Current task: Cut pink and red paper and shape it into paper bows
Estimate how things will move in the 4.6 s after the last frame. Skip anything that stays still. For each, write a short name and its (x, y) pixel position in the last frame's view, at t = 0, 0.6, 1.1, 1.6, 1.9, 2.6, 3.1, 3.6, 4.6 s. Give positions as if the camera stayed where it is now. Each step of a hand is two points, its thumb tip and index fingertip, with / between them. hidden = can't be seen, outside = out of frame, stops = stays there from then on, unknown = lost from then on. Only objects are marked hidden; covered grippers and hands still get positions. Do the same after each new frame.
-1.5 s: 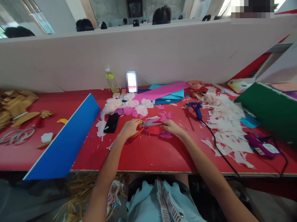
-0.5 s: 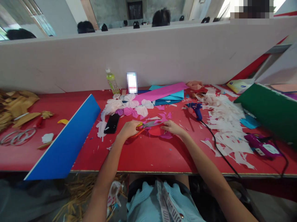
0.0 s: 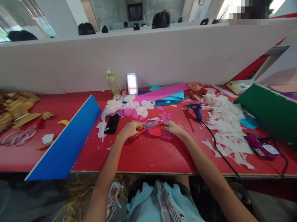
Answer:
yellow-handled scissors: (145, 126) (144, 126) (144, 126) (140, 122) (142, 122) stops
red paper piece: (155, 130) (155, 129) (155, 129) (155, 126) (160, 120) stops
left hand: (143, 129)/(144, 127) (142, 129)/(143, 127) (142, 129)/(143, 128) (138, 125)/(136, 124) (139, 126)/(140, 119) (141, 127)/(142, 122) (140, 128)/(142, 122) (140, 128)/(143, 125) (140, 128)/(141, 126)
right hand: (160, 128)/(165, 131) (159, 127)/(161, 129) (159, 127)/(162, 130) (160, 125)/(161, 128) (164, 120)/(166, 124) (164, 120)/(165, 124) stops

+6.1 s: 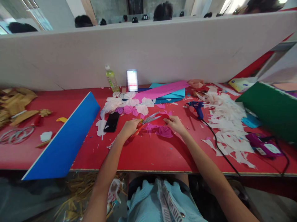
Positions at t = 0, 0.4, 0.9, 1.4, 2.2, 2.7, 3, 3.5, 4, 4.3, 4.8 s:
red paper piece: (160, 119) (160, 119) (160, 119) (160, 119) (160, 119) (159, 119) (159, 119) (158, 120) (157, 120) (157, 120) (155, 123)

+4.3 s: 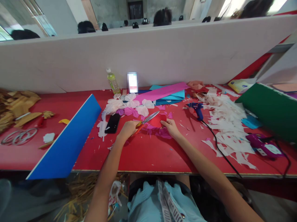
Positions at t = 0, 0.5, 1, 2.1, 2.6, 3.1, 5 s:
yellow-handled scissors: (143, 122) (142, 122) (145, 126) (147, 127) stops
red paper piece: (157, 121) (155, 125) (156, 129) (156, 132) stops
left hand: (140, 126)/(140, 126) (141, 126)/(141, 121) (142, 129)/(144, 124) (146, 130)/(144, 129) stops
right hand: (160, 121)/(162, 125) (159, 124)/(161, 127) (161, 127)/(163, 130) (160, 129)/(162, 131) (159, 130)/(163, 132) (158, 130)/(162, 132) (160, 130)/(158, 132)

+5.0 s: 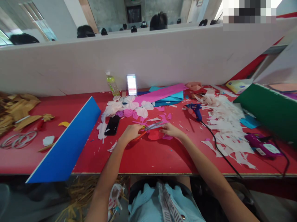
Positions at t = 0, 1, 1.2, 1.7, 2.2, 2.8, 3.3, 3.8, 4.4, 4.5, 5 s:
red paper piece: (155, 134) (156, 135) (159, 137) (159, 138) (155, 134) (153, 134) (152, 130) (152, 129) (151, 126) (151, 126) (150, 124)
left hand: (145, 132)/(144, 130) (145, 132)/(144, 132) (146, 133)/(143, 134) (141, 128)/(138, 127) (142, 129)/(142, 126) (150, 131)/(152, 129) (149, 128)/(151, 125) (151, 127)/(150, 122) (148, 125)/(145, 129) (148, 125)/(144, 129) (145, 124)/(143, 129)
right hand: (160, 131)/(158, 133) (161, 132)/(160, 134) (163, 134)/(161, 135) (162, 135)/(168, 136) (159, 132)/(164, 134) (156, 132)/(160, 135) (155, 129)/(153, 130) (156, 128)/(156, 130) (159, 121)/(158, 126) (157, 123)/(155, 125) (161, 120)/(161, 127)

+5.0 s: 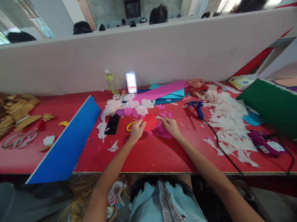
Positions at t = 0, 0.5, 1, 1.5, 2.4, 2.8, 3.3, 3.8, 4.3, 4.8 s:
red paper piece: (150, 122) (153, 126) (153, 127) (152, 133) (153, 131) (155, 127) (158, 123) (159, 126) (159, 128) (160, 128)
left hand: (145, 122)/(143, 127) (150, 125)/(147, 129) (147, 124)/(148, 123) (148, 124)/(150, 124) (148, 124)/(149, 123) (140, 123)/(138, 123) (142, 128)/(136, 128) (141, 127)/(141, 122) (138, 125)/(142, 118) (140, 126)/(143, 121)
right hand: (161, 118)/(162, 125) (157, 125)/(154, 126) (156, 126)/(155, 129) (154, 130)/(155, 133) (156, 126)/(154, 127) (159, 123)/(158, 125) (161, 120)/(162, 124) (163, 122)/(166, 125) stops

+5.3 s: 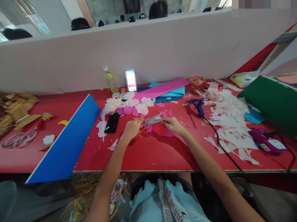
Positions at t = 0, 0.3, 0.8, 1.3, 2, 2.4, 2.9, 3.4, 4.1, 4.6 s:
yellow-handled scissors: (145, 123) (146, 123) (145, 123) (145, 125) (140, 119) (146, 121) (147, 122) (146, 122) (141, 118) (138, 124)
red paper piece: (159, 127) (159, 127) (159, 127) (159, 127) (159, 124) (157, 122) (158, 122) (157, 122) stops
left hand: (142, 126)/(143, 121) (143, 127)/(143, 122) (143, 128)/(143, 123) (143, 127)/(142, 126) (137, 123)/(139, 117) (143, 126)/(143, 119) (144, 127)/(144, 120) (144, 126)/(143, 122) (137, 123)/(138, 117) (139, 126)/(134, 122)
right hand: (162, 122)/(158, 124) (163, 123)/(159, 124) (163, 123)/(158, 123) (163, 123)/(159, 123) (164, 120)/(166, 124) (163, 118)/(162, 120) (162, 118)/(163, 121) (161, 119)/(161, 122) (162, 118)/(161, 119) (161, 118)/(162, 122)

